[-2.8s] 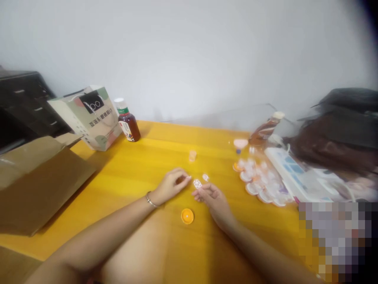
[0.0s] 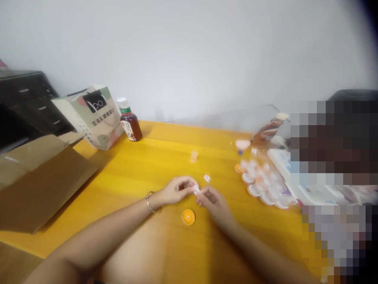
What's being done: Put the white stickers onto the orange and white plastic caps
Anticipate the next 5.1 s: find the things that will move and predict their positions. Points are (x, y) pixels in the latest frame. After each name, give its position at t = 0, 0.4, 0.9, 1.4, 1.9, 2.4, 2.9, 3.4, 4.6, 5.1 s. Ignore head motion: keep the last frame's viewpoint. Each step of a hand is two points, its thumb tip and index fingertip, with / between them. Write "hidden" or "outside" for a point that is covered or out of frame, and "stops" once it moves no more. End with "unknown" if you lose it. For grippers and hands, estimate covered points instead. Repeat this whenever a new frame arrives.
white patterned sticker: (207, 178) (207, 178) (195, 181) (183, 184) (189, 194) (191, 193) hidden hidden hidden hidden
orange and white plastic cap: (188, 217) (188, 217) (188, 217) (188, 217) (188, 217) (188, 217) (188, 217) (188, 217) (194, 199) (194, 197)
left hand: (197, 189)/(198, 189) (193, 182)/(198, 180) (209, 192)/(215, 184) (188, 184)/(189, 182) (193, 200)/(196, 195) (193, 197)/(198, 192) (193, 191)/(196, 181) (193, 187)/(192, 187) (195, 200)/(196, 198) (195, 200)/(195, 199)
right hand: (198, 193)/(201, 198) (199, 194)/(203, 191) (199, 192)/(199, 193) (200, 190)/(201, 192) (195, 197)/(195, 199) (195, 196)/(196, 198) (194, 193)/(194, 199) (192, 201)/(193, 197) stops

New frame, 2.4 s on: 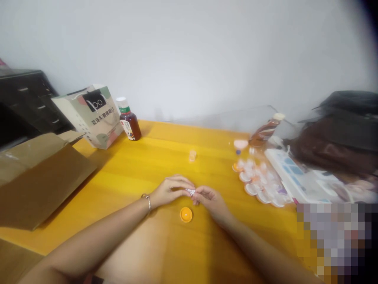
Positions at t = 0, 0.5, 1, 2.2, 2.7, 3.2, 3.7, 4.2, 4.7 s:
orange and white plastic cap: (186, 215) (186, 215) (186, 215) (192, 197) stops
small translucent plastic cap: (193, 155) (193, 155) (193, 155) (193, 155) (193, 155) (193, 153) (188, 185) (192, 192) (191, 192)
left hand: (190, 195)/(196, 190) (191, 189)/(194, 179) (191, 185)/(190, 185) (193, 198)/(193, 196) (192, 198)/(193, 197) (195, 160)/(196, 146) (190, 194)/(192, 180) (191, 200)/(198, 187) (191, 196)/(198, 186)
right hand: (193, 194)/(194, 196) (192, 191)/(191, 197) (190, 199)/(191, 195) stops

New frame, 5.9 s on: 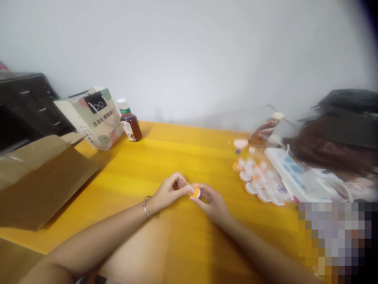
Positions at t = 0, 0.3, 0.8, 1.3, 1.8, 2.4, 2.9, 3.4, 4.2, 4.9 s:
orange and white plastic cap: (196, 192) (196, 189) (196, 191) (192, 199) (190, 195) (191, 195) (191, 193) stops
left hand: (191, 190)/(187, 183) (190, 189)/(194, 182) (191, 192)/(193, 184) (188, 189)/(198, 186) (191, 186)/(193, 176) (191, 187)/(189, 182) (191, 185)/(187, 181) (189, 183)/(186, 181) (190, 186)/(185, 186) (188, 188)/(186, 186)
right hand: (192, 198)/(191, 187) (192, 195)/(192, 186) (193, 197)/(191, 186) (195, 194)/(189, 196) (194, 192)/(189, 190) (194, 194)/(189, 188) (194, 192)/(191, 187) (192, 193)/(193, 190) stops

